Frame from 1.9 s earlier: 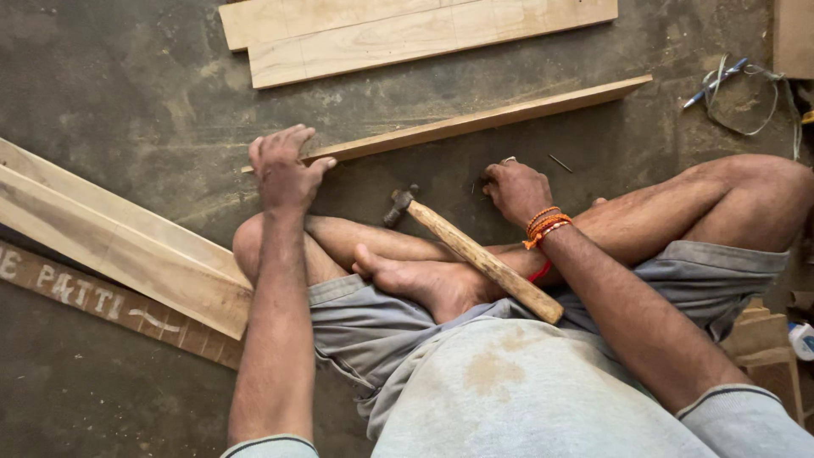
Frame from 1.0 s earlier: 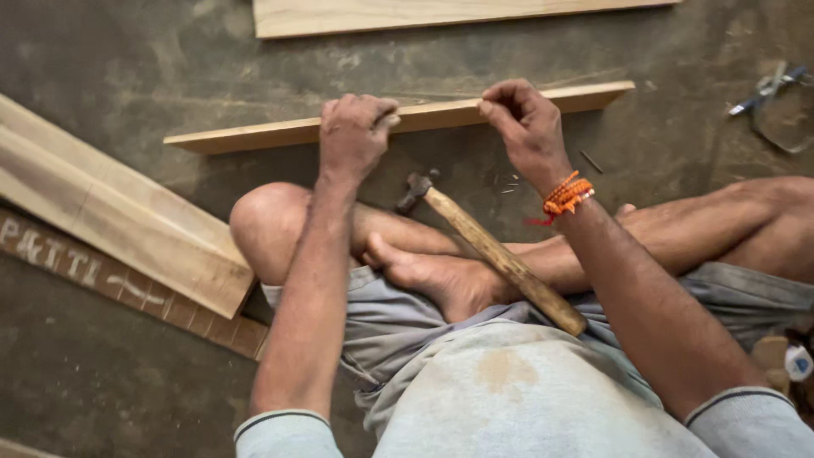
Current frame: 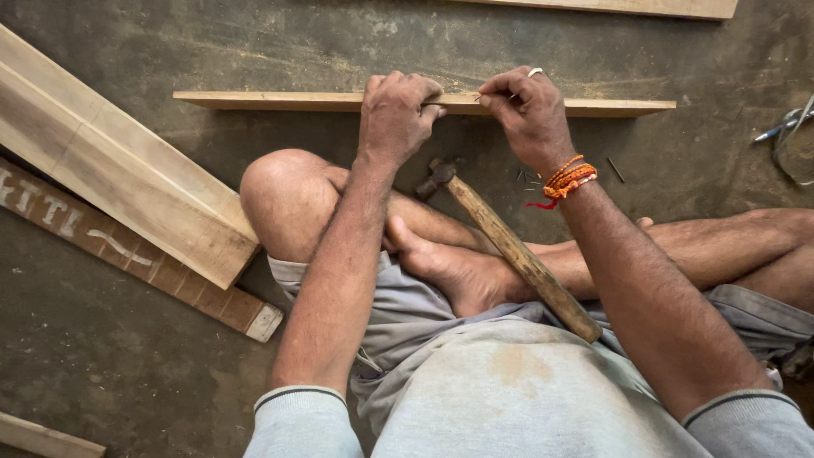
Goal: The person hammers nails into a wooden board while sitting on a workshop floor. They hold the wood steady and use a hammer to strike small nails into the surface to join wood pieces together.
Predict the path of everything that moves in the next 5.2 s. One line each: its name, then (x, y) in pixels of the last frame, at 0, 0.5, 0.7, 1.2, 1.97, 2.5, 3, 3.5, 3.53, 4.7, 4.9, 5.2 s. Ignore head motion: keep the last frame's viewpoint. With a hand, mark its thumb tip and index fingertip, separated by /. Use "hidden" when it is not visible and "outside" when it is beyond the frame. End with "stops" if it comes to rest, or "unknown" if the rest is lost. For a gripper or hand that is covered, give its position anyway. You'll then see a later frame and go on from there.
wooden-handled hammer: (513, 248) (513, 248) (513, 248) (513, 248) (513, 248) (513, 248) (513, 248) (533, 247) (539, 248) (533, 198) (544, 193) (546, 192)
left hand: (444, 110)/(439, 96) (446, 109)/(439, 96) (446, 108)/(439, 97) (446, 109)/(440, 97) (467, 107)/(459, 93) (468, 103)/(467, 98) stops
right hand: (484, 98)/(486, 93) (484, 100)/(488, 96) (485, 100)/(489, 94) (485, 99)/(489, 95) (483, 98)/(487, 92) (481, 101)/(482, 96) (482, 132)/(497, 108) (506, 246)/(521, 220) (512, 245)/(527, 218) (516, 197)/(543, 135) (520, 197)/(553, 134) (523, 198)/(558, 135)

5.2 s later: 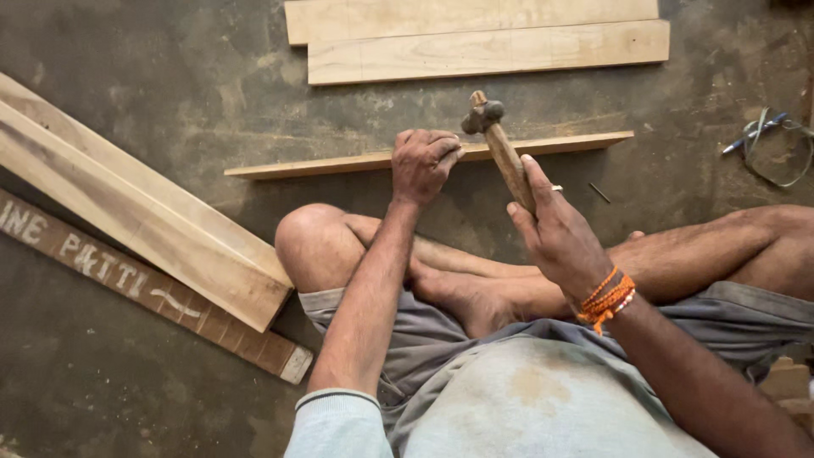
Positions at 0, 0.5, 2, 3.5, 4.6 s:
long narrow wooden plank: (431, 155) (428, 159) (424, 158) (432, 165) (439, 173)
wooden-handled hammer: (528, 204) (532, 212) (521, 202) (531, 271) (526, 270)
small metal nail: hidden hidden (442, 152) hidden (458, 189)
left hand: (461, 152)/(456, 147) (458, 156)/(455, 152) (441, 159)/(437, 148) (440, 172)/(436, 160) (439, 191)/(437, 171)
right hand: (511, 213)/(529, 158) (513, 212)/(527, 161) (503, 207)/(516, 151) (503, 251)/(495, 230) (498, 244)/(497, 234)

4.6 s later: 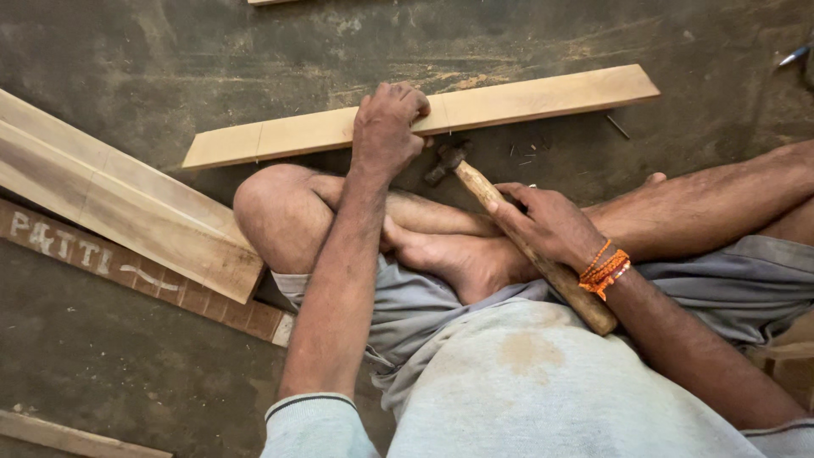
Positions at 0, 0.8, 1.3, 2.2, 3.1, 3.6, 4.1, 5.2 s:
long narrow wooden plank: (426, 114) (428, 118) (429, 125) (435, 124) (425, 121) (420, 115) (345, 107) (344, 112)
wooden-handled hammer: (524, 237) (520, 235) (520, 235) (520, 235) (584, 127) (598, 204) (538, 242) (538, 242)
left hand: (427, 136)/(423, 112) (432, 135)/(424, 115) (423, 139)/(419, 125) (414, 137)/(419, 124) (433, 128)/(421, 124) (431, 122)/(421, 114) (371, 116)/(356, 102) (499, 107)/(496, 94)
right hand: (494, 206)/(495, 188) (460, 122)/(464, 112) (455, 134)/(461, 123) (462, 146)/(464, 136) (527, 138)/(537, 76) (546, 164)/(559, 155) (515, 210)/(511, 194) (537, 159)/(542, 152)

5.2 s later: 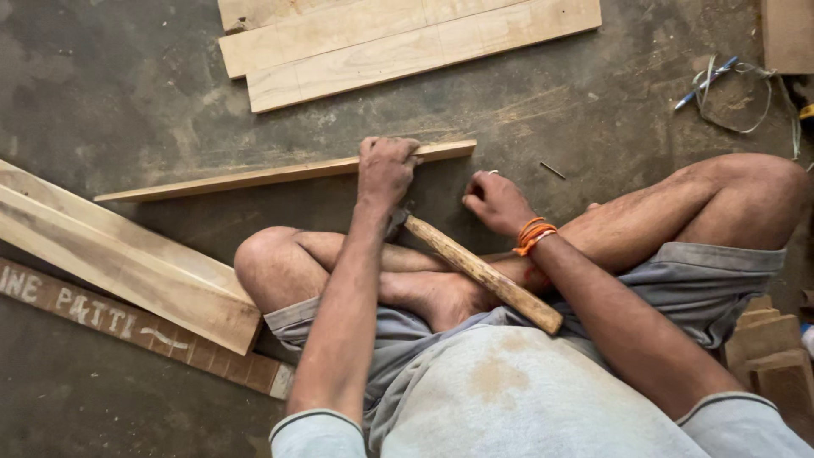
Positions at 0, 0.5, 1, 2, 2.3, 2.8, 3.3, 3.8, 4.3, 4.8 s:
long narrow wooden plank: (293, 173) (269, 172) (267, 169) (257, 165) (258, 166) (253, 167) (261, 167) stops
wooden-handled hammer: (473, 268) (473, 268) (473, 268) (473, 268) (473, 268) (473, 268) (473, 268) (464, 256) (501, 238) (473, 208)
small metal nail: hidden (464, 188) (448, 168) (430, 150) (429, 151) (428, 152) (429, 156) hidden hidden hidden
right hand: (468, 198)/(472, 193) (479, 173)/(472, 168) (458, 170)/(453, 161) (435, 148)/(433, 145) (434, 148)/(433, 146) (433, 148)/(432, 146) (431, 160)/(436, 148) (441, 244)/(455, 233) (486, 241)/(500, 205) (466, 221)/(474, 163)

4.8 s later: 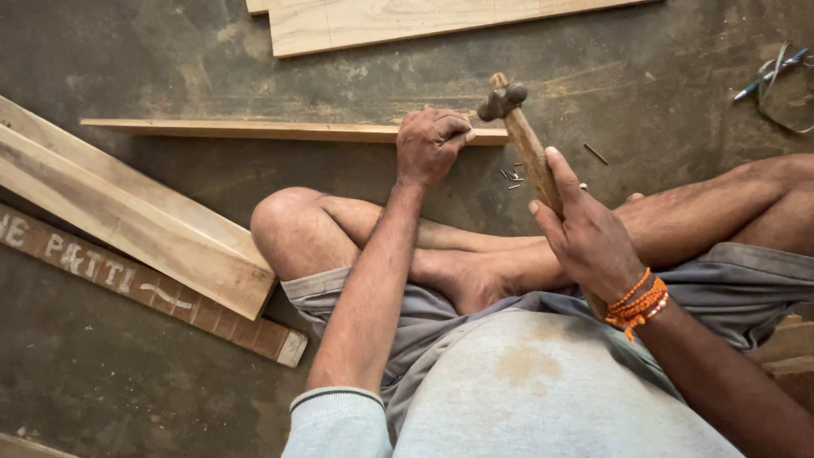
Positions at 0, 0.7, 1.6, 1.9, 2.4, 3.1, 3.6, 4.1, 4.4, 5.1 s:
wooden-handled hammer: (553, 200) (558, 203) (564, 196) (576, 171) (593, 165) (566, 204) (547, 201) (549, 199) (549, 203) (538, 186)
left hand: (471, 133)/(468, 130) (468, 133)/(468, 126) (455, 131)/(453, 122) (462, 132)/(452, 128) (468, 141)/(465, 124) (471, 131)/(468, 127) (473, 133)/(468, 125) (469, 133)/(466, 128) (469, 137)/(464, 131) (445, 126)/(439, 118)
right hand: (532, 211)/(552, 146) (538, 207)/(561, 143) (539, 189)/(555, 121) (551, 183)/(566, 110) (570, 162)/(585, 99) (543, 196)/(554, 149) (529, 206)/(548, 145) (528, 207)/(550, 144) (532, 211)/(551, 146) (522, 204)/(552, 138)

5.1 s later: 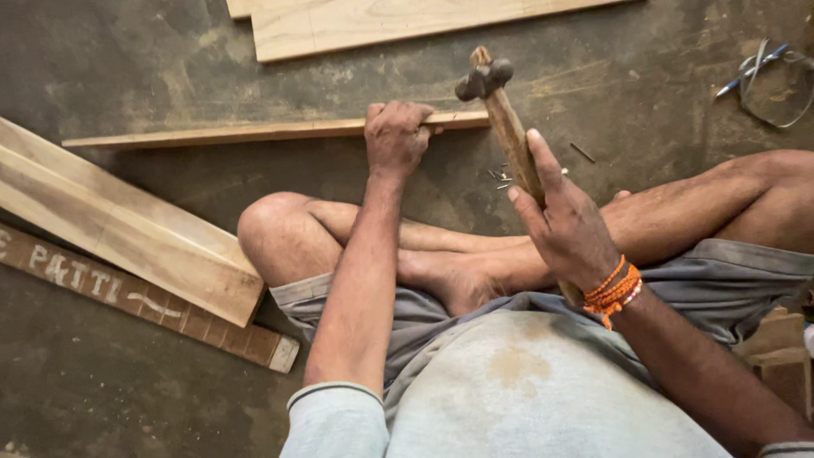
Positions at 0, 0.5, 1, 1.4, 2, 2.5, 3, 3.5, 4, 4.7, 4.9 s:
wooden-handled hammer: (527, 177) (530, 177) (526, 174) (524, 184) (521, 179) (528, 195) (528, 195) (522, 200) (513, 203) (514, 194) (506, 201)
left hand: (438, 123)/(431, 115) (437, 123)/(432, 120) (435, 123)/(432, 116) (433, 121)/(434, 115) (429, 123)/(429, 118) (436, 127)/(430, 120) (429, 124)/(430, 116) (422, 124)/(427, 117) (419, 125)/(426, 115) (425, 127)/(420, 117) (428, 124)/(423, 117)
right hand: (514, 198)/(542, 130) (514, 194)/(530, 126) (510, 193)/(534, 130) (507, 194)/(529, 132) (507, 194)/(526, 131) (508, 191)/(521, 130) (511, 184)/(521, 137) (507, 186)/(518, 139) (501, 189)/(516, 142) (500, 185)/(516, 136) (492, 187)/(509, 137)

